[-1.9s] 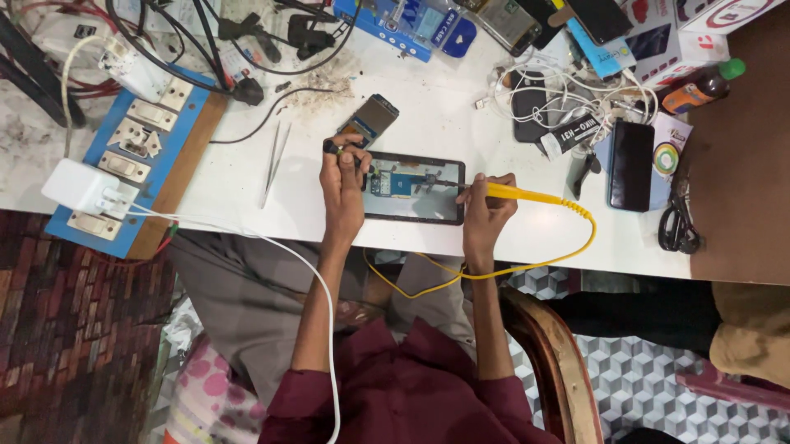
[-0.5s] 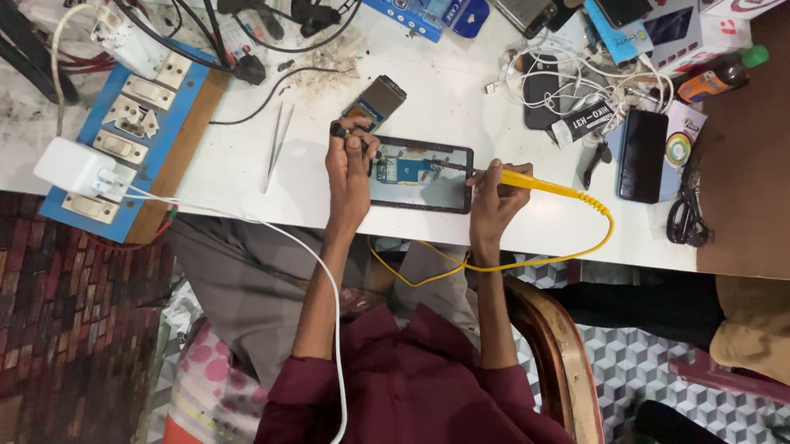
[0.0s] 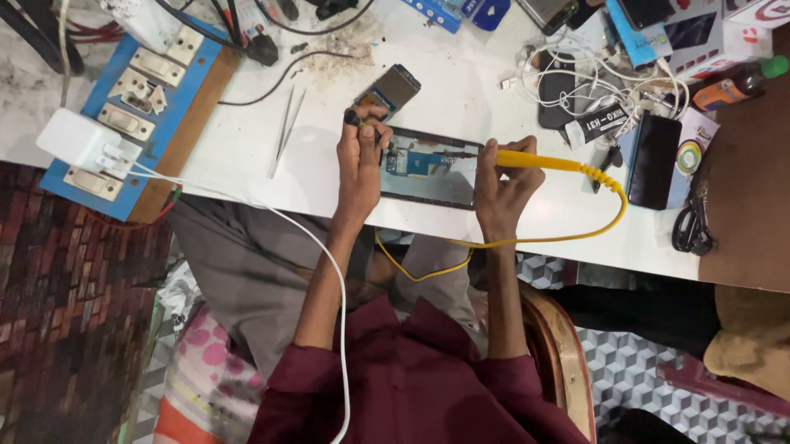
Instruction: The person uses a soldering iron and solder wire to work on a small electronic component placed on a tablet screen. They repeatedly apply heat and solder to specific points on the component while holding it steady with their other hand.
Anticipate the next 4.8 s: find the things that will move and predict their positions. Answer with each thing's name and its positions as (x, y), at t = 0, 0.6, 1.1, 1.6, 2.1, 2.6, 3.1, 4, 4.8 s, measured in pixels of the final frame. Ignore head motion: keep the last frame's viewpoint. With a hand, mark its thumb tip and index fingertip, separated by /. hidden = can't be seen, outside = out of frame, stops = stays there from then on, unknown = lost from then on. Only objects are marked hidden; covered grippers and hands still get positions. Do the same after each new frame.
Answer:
yellow soldering iron: (512, 159) (565, 200) (540, 207) (535, 213) (535, 197) (545, 183) (528, 183) (522, 182) (518, 186)
right hand: (488, 141)/(497, 160) (563, 187)/(543, 179) (577, 206)/(533, 197) (528, 198)/(525, 193) (542, 207)/(533, 189) (566, 178)/(544, 188) (547, 174)/(524, 184) (540, 173)/(518, 182) (529, 175)/(518, 185)

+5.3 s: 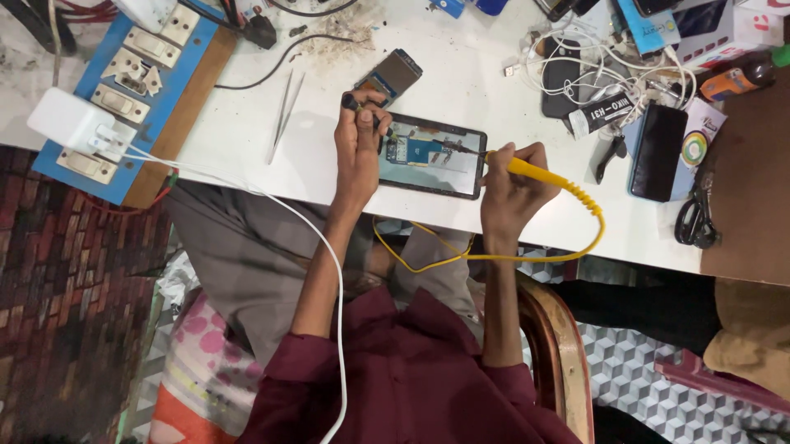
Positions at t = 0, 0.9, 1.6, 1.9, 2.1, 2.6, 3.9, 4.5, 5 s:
yellow soldering iron: (518, 166) (523, 169) (521, 176) (521, 175) (522, 175) (521, 177) (530, 183) (537, 187) (534, 188)
right hand: (504, 146)/(502, 169) (532, 164)/(518, 159) (526, 165)/(510, 170) (522, 164)/(508, 168) (527, 163)/(511, 168) (520, 164)/(509, 170) (527, 166)/(525, 175) (535, 171)/(537, 184) (530, 170)/(534, 179)

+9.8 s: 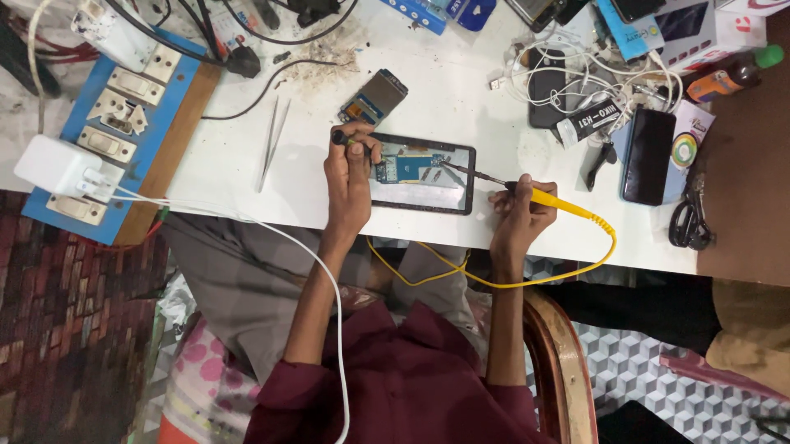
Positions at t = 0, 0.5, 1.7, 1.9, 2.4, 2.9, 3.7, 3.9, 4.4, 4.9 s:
yellow soldering iron: (527, 191) (524, 192) (530, 194) (546, 188) (556, 183) (546, 186) (562, 188) (560, 189) (553, 189) (536, 186)
small black-capped screwdriver: (346, 139) (339, 133) (385, 119) stops
left hand: (357, 140)/(371, 130) (349, 133)/(366, 124) (395, 120)/(410, 117) (395, 125)/(408, 121) (390, 130)/(404, 124) (393, 128)/(407, 126) (392, 127)/(404, 125) (393, 126)/(406, 124) stops
right hand: (527, 176)/(526, 190) (521, 177)/(521, 188) (525, 176)/(525, 190) (532, 182)/(539, 179) (564, 189)/(542, 183) (565, 192)/(541, 176) (565, 182)/(552, 183) (563, 180)/(549, 182) (551, 178)/(541, 175) (527, 168)/(523, 183)

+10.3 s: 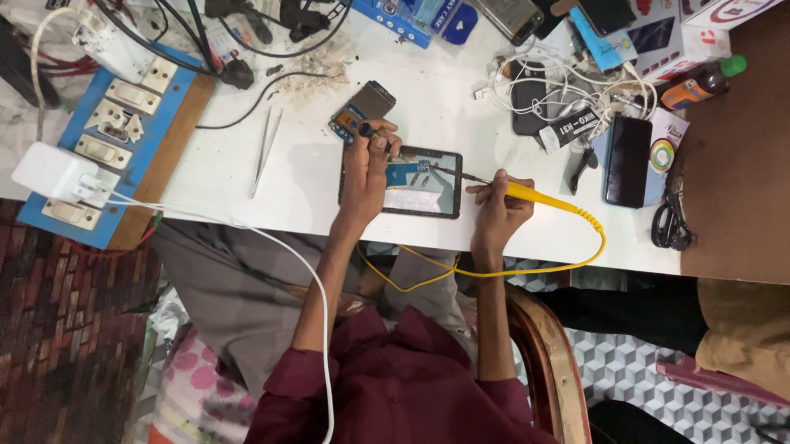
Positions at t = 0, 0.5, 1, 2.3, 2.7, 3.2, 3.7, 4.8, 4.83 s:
right hand: (504, 171)/(500, 184) (501, 170)/(496, 180) (493, 170)/(498, 183) (531, 185)/(507, 191) (519, 178)/(500, 187) (514, 177)/(498, 190) (526, 179)/(502, 195) stops

